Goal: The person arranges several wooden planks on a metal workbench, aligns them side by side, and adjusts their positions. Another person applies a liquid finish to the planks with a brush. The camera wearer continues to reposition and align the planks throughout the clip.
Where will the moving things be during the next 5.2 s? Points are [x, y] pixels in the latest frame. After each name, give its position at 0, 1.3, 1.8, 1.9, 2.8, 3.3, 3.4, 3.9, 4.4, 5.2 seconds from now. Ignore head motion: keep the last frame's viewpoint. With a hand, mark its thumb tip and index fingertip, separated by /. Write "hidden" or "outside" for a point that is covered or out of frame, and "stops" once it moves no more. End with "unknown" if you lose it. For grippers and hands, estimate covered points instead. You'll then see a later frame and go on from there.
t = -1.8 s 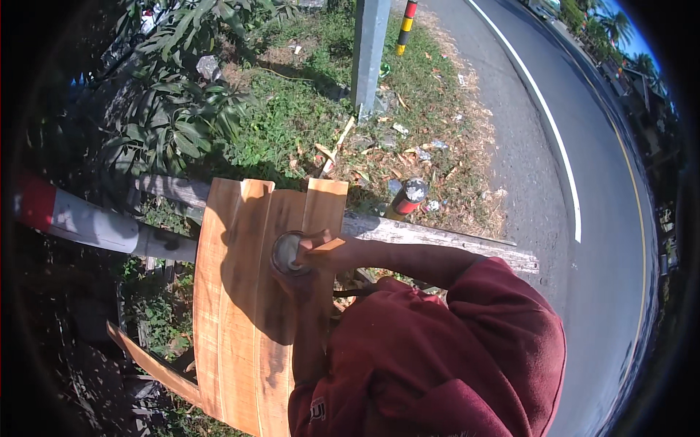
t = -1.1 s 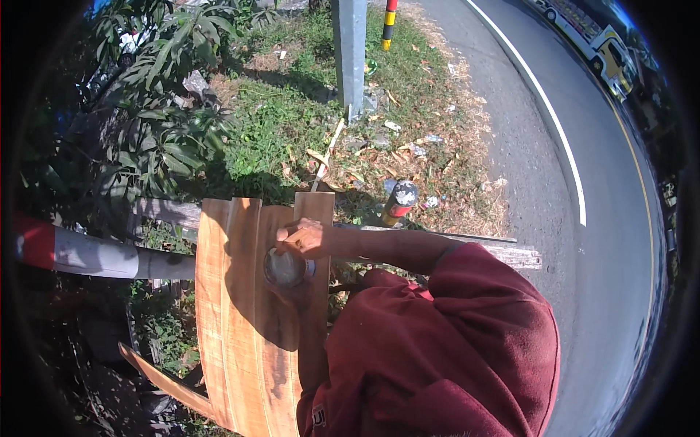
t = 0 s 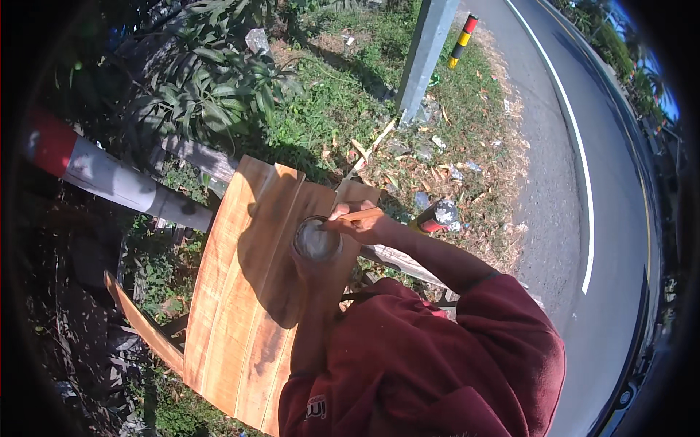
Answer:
small flat wooden spreader stick: [357, 216] [368, 253] [374, 231] [372, 242] [366, 243] [360, 242] [356, 234] [274, 153] [258, 138] [255, 132]
long wooden plank with curved edge: [212, 268] [212, 268] [206, 274] [214, 270] [207, 282] [221, 303] [224, 305] [239, 283] [252, 259] [253, 253]
left hand: [338, 246]/[297, 234] [335, 248]/[302, 232] [201, 307]/[194, 306] [202, 302]/[200, 305] [213, 312]/[223, 329] [238, 323]/[253, 333] [239, 323]/[255, 332] [257, 327]/[275, 334] [275, 339]/[293, 343] [276, 333]/[298, 336]
right hand: [338, 235]/[330, 234] [376, 255]/[344, 254] [399, 257]/[392, 247] [392, 264]/[381, 247] [380, 263]/[377, 250] [368, 257]/[369, 248] [358, 251]/[362, 238] [279, 156]/[279, 157] [267, 148]/[257, 143] [251, 134]/[243, 129]

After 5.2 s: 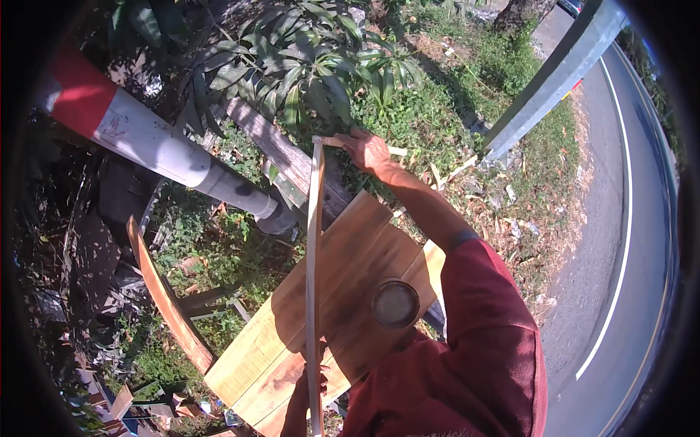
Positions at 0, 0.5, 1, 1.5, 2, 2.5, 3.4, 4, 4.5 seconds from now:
small flat wooden spreader stick: [352, 145] [354, 189] [353, 195] [347, 210] [345, 243] [341, 235] [337, 328] [329, 335] [325, 364]
long wooden plank with curved edge: [313, 282] [315, 284] [318, 284] [319, 293] [318, 305] [316, 315] [310, 348] [301, 372] [295, 384]
left hand: [309, 359]/[329, 366] [310, 365]/[332, 371] [314, 361]/[335, 367] [316, 367]/[338, 372] [314, 363]/[337, 367] [311, 359]/[335, 365] [306, 352]/[328, 364] [294, 353]/[318, 362] [288, 352]/[310, 364]
right hand: [347, 147]/[339, 137] [350, 195]/[336, 183] [362, 201]/[341, 190] [358, 215]/[339, 205] [358, 248]/[338, 245] [356, 238]/[339, 228] [361, 337]/[338, 329] [352, 338]/[329, 329] [347, 370]/[326, 368]

